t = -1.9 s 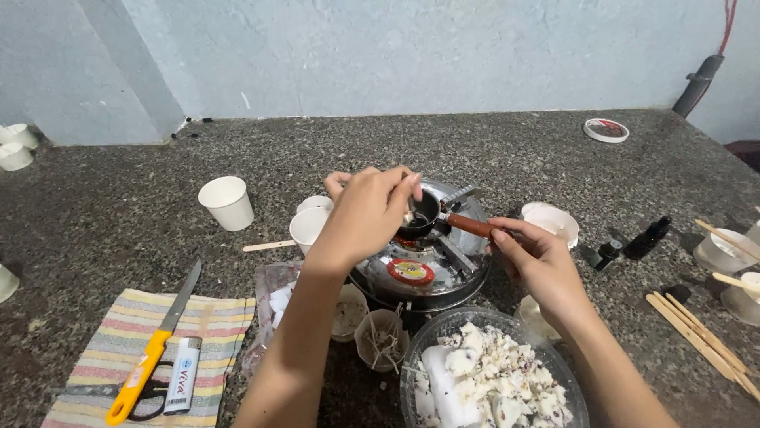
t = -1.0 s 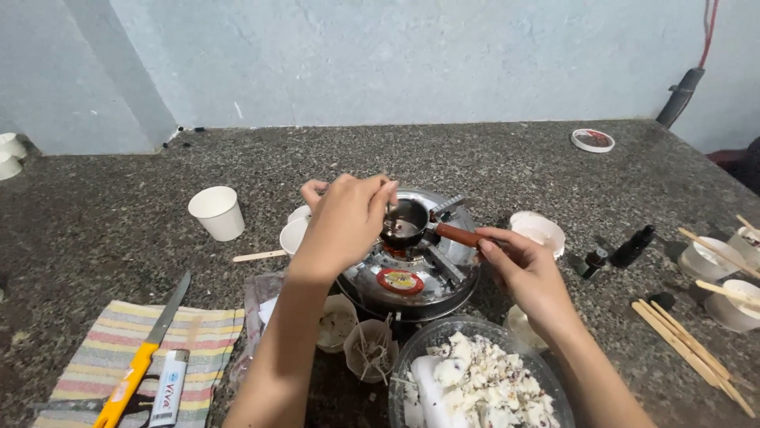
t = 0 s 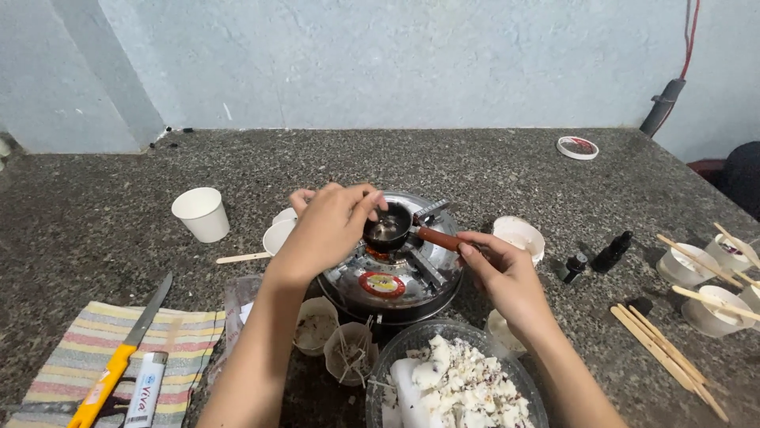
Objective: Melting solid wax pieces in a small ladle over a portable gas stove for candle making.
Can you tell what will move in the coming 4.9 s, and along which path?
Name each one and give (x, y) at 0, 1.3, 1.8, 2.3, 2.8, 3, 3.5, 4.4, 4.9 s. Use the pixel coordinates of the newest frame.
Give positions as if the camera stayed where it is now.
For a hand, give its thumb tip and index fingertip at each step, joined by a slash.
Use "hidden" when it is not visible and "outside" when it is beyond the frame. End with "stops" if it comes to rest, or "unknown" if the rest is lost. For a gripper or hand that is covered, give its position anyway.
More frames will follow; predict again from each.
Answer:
metal spoon: (375, 216) (376, 218) (374, 218) (373, 217) (372, 217) (372, 214) (363, 203) (358, 193) (362, 199)
left hand: (374, 194)/(380, 217) (373, 191)/(374, 223) (371, 192)/(372, 223) (371, 191)/(369, 220) (370, 191)/(370, 220) (368, 193)/(372, 220) (357, 174)/(363, 194) (345, 164)/(362, 187) (328, 174)/(349, 189)

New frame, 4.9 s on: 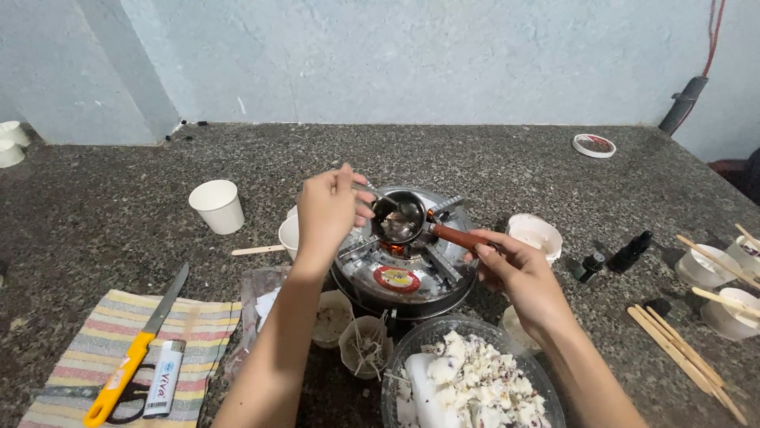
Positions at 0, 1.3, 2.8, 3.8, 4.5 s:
left hand: (345, 168)/(365, 183) (360, 164)/(370, 195) (354, 157)/(368, 177) (363, 156)/(380, 175) (362, 156)/(380, 181)

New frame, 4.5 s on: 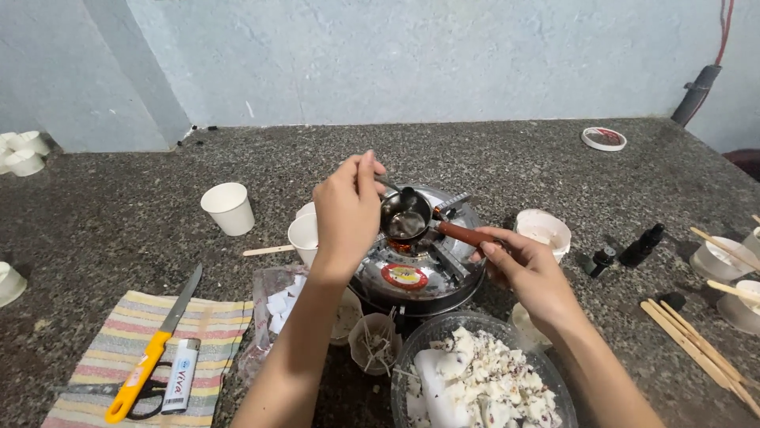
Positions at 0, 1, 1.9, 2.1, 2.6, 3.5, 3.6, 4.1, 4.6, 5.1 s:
metal spoon: (387, 183) hidden (388, 191) (359, 195) (385, 320) (416, 421) outside outside outside (420, 414)
left hand: (367, 156)/(386, 180) (386, 169)/(391, 197) (385, 164)/(395, 185) (344, 167)/(362, 191) (350, 257)/(374, 298) (406, 369)/(409, 390) (438, 380)/(423, 408) outside outside (391, 347)/(408, 393)
right hand: (488, 248)/(479, 233) (488, 245)/(478, 231) (494, 241)/(480, 233) (499, 236)/(483, 228) (505, 226)/(488, 220) stops

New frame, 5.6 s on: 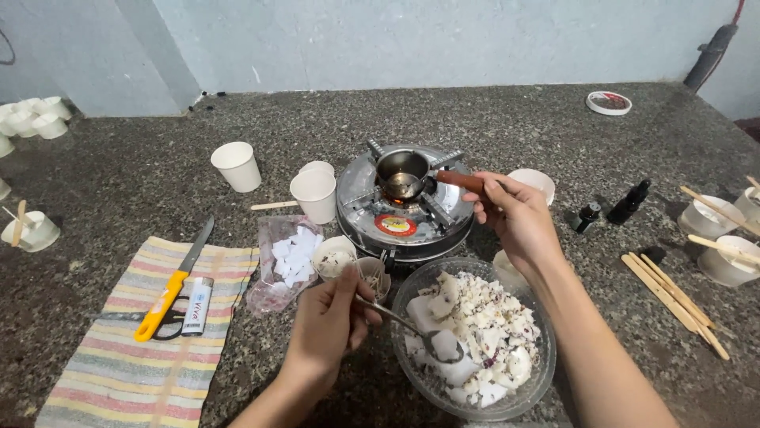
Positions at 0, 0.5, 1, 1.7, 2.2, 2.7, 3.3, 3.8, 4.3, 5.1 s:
metal spoon: (403, 322) (350, 163) (371, 159) (385, 171) (382, 153) (386, 151) (385, 154) (376, 153) (380, 153) (375, 150)
small white wax chunk: (445, 345) (393, 165) (402, 179) (400, 173) (398, 169) (399, 178) (399, 179) (388, 179) (395, 174) (402, 177)
left hand: (348, 266)/(375, 299) (286, 139)/(322, 157) (368, 128)/(373, 148) (392, 134)/(390, 167) (383, 135)/(387, 147) (383, 127)/(387, 147) (384, 129)/(385, 154) (375, 124)/(379, 151) (379, 133)/(383, 152) (367, 121)/(377, 145)
right hand: (486, 183)/(472, 175) (477, 186)/(467, 180) (471, 193)/(465, 185) (474, 193)/(466, 186) (475, 199)/(474, 188) stops

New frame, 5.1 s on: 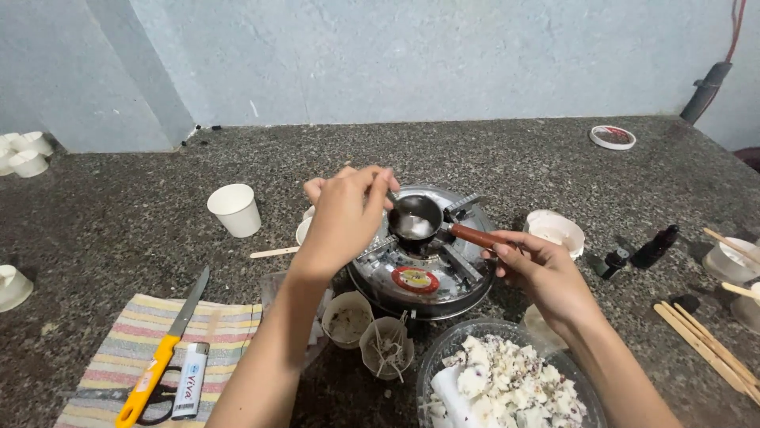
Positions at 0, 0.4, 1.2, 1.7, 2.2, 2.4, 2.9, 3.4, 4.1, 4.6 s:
metal spoon: (393, 201) (391, 208) (390, 207) (391, 185) (398, 204) (379, 200) (381, 203) (386, 191) (384, 196) (390, 197)
left hand: (386, 171)/(394, 195) (381, 174)/(392, 200) (372, 185)/(391, 209) (368, 162)/(389, 180) (388, 181)/(398, 200) (362, 174)/(378, 195) (349, 188)/(373, 196) (374, 163)/(390, 183) (359, 173)/(382, 190) (379, 172)/(390, 194)

